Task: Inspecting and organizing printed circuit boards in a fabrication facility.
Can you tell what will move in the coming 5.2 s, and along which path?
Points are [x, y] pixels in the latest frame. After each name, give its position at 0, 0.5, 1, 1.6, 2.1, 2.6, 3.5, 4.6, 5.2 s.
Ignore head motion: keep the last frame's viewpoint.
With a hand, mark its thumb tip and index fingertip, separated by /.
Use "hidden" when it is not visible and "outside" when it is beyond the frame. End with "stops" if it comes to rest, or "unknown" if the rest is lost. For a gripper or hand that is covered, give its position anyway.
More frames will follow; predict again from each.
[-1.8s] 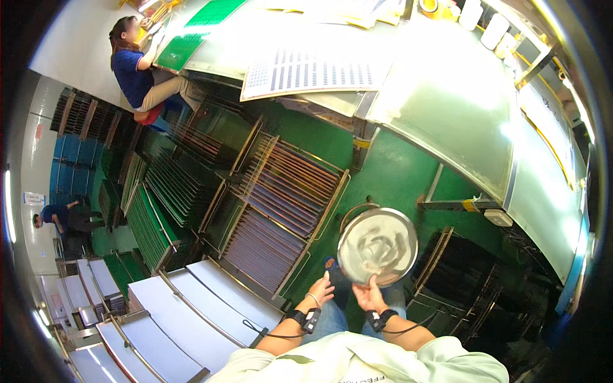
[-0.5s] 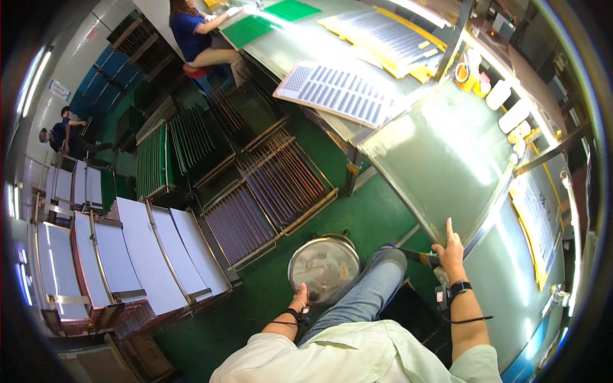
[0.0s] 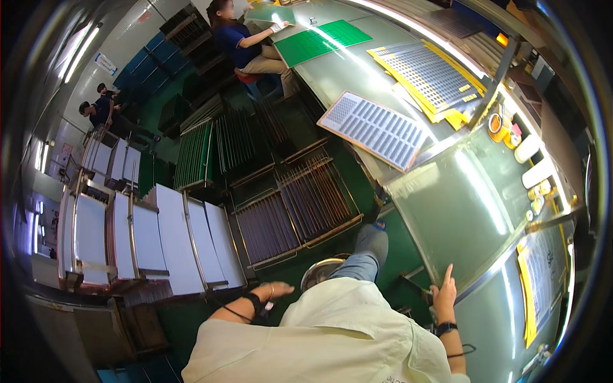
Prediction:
copper-edged pale blue board: hidden hidden hidden [274, 224] [280, 217] [258, 209] [382, 175] [442, 227] [442, 227]
copper-edged pale blue board: [374, 130] [374, 130] [374, 130] [374, 130] [374, 130] [374, 130] [374, 130] [359, 133] [364, 147]
clear film with black bars and circles: [374, 130] [374, 130] [374, 130] [374, 130] [374, 130] [374, 130] [374, 130] [358, 133] [363, 146]
left hand: [294, 291]/[292, 291] [275, 263]/[265, 268] [274, 259]/[269, 263] [285, 250]/[285, 252] [289, 229]/[288, 233] [255, 223]/[256, 227] [364, 206]/[359, 214] [341, 137]/[345, 139] [347, 154]/[351, 155]
right hand: [433, 290]/[454, 264] [438, 292]/[455, 268] [434, 283]/[451, 265] [457, 264]/[453, 261] [424, 267]/[449, 270] [422, 255]/[439, 260] [407, 249]/[409, 233] [435, 252]/[442, 243] [357, 200]/[359, 182]

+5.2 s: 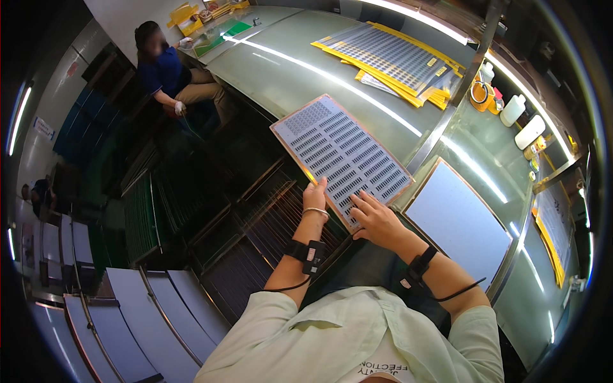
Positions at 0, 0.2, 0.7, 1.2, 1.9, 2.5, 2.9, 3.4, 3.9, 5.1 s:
copper-edged pale blue board: [341, 161] [340, 161] [332, 154] [339, 147] stops
clear film with black bars and circles: [341, 161] [340, 161] [377, 59] [415, 248] [485, 234] [480, 236] [474, 231] [471, 228] [476, 235] [474, 228]
left hand: [322, 177]/[327, 176] [310, 178]/[325, 175] [320, 175]/[324, 180] [323, 205]/[338, 218] [411, 198]/[403, 204] [410, 212]/[406, 203] [397, 210]/[397, 208] [395, 211]/[390, 211] [392, 212]/[386, 211] [395, 211]/[395, 203]
right hand: [357, 234]/[355, 212] [354, 231]/[352, 216] [434, 104]/[431, 108] [469, 286]/[476, 275] [482, 296]/[482, 299] [478, 298]/[480, 302] [479, 298]/[481, 301] [481, 298]/[482, 303] [479, 298]/[480, 303] [481, 298]/[486, 298]

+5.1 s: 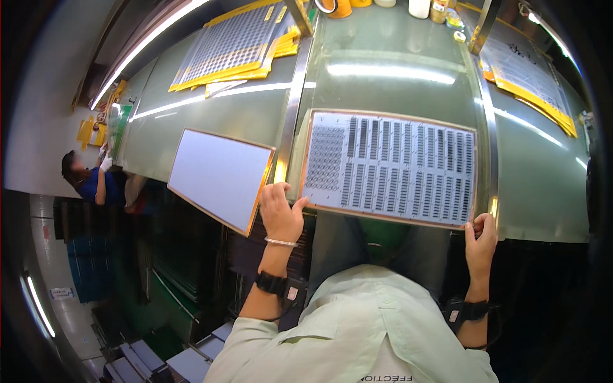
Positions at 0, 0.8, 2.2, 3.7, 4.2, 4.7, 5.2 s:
clear film with black bars and circles: [390, 169] [396, 167] [390, 161] [394, 163] [399, 159] [404, 161] [404, 161]
left hand: [301, 198]/[292, 192] [304, 203]/[314, 185] [322, 129]/[311, 112] [310, 133]/[318, 117] [324, 133]/[319, 115] stops
right hand: [472, 225]/[479, 222] [473, 145]/[479, 131] [476, 165]/[475, 138] [473, 149]/[470, 125] [474, 142]/[470, 124] [473, 208]/[480, 180] [472, 211]/[478, 181]

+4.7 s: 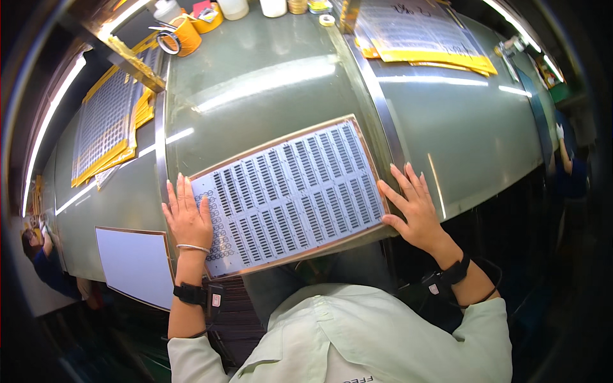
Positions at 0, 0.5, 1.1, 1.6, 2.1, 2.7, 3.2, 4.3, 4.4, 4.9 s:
copper-edged pale blue board: [287, 196] [287, 196] [281, 189] [284, 191] [278, 193] [266, 199] [306, 172] [292, 204] stops
copper-edged pale blue board: [134, 266] [134, 266] [134, 266] [134, 266] [134, 266] [134, 266] [144, 254] [156, 266] [161, 262] [178, 343]
clear film with black bars and circles: [287, 196] [287, 196] [273, 195] [278, 194] [274, 195] [266, 198] hidden hidden hidden hidden
clear film with black bars and crosses: hidden hidden hidden hidden hidden hidden hidden [146, 293] [151, 289] [225, 234]
left hand: [203, 200]/[186, 180] [203, 196]/[186, 177] [221, 266]/[223, 277] [219, 270]/[234, 274] [213, 273]/[232, 273] [197, 274]/[216, 279] [150, 291]/[160, 289] [160, 322]/[163, 289] [164, 313]/[168, 283] [199, 359]/[201, 355]
right hand: [384, 214]/[382, 182] [385, 215]/[381, 183] [346, 236]/[335, 219] [224, 254]/[203, 237] [240, 279]/[214, 265] [303, 239]/[280, 226] [327, 132]/[323, 113] [209, 329]/[200, 328] [198, 317]/[196, 315] unknown

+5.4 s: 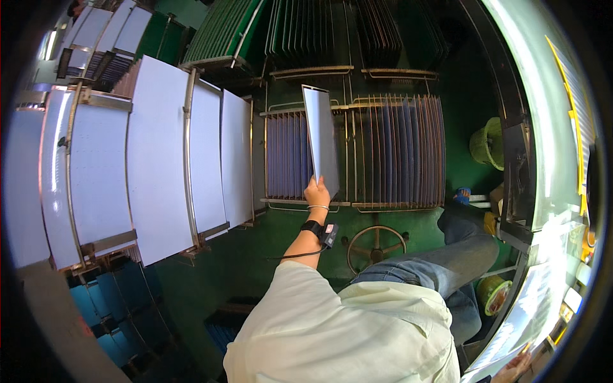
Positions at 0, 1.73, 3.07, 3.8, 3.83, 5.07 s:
clear film with black bars and crosses: [512, 335] [540, 314] [509, 314] stops
left hand: [321, 176]/[319, 178] [540, 266]/[528, 279] [529, 262]/[530, 258] [523, 265]/[530, 261] [523, 266]/[529, 262] [543, 268]/[554, 256]
right hand: [523, 358]/[525, 353] outside [463, 367]/[457, 369] [461, 368]/[457, 369] [460, 368]/[456, 369] [494, 356]/[502, 356]

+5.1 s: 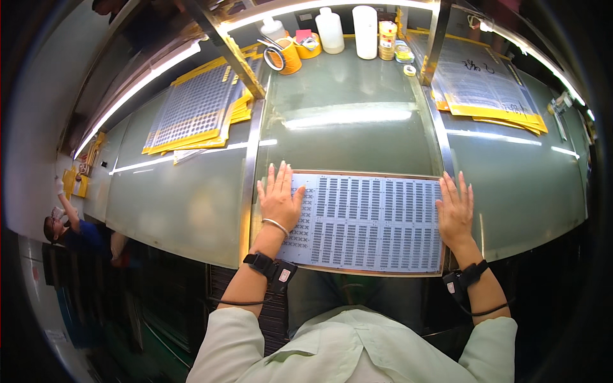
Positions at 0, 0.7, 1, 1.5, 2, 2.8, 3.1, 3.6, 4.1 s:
large square dotted board: hidden hidden hidden hidden hidden [141, 57] [117, 142] [197, 249] [183, 236]
copper-edged board with bar-patterned film: hidden hidden hidden hidden hidden hidden [94, 89] [94, 89] [130, 204]
left hand: [302, 188]/[288, 168] [294, 190]/[285, 171] [296, 203]/[276, 181] [258, 241]/[230, 222] [215, 228]/[197, 221] [217, 232]/[201, 225] [178, 250]/[180, 234] [180, 284]/[182, 275] [160, 273]/[164, 264]
right hand: [442, 201]/[446, 180] [440, 226]/[447, 201] [448, 277]/[449, 271] [463, 255]/[458, 247] unknown

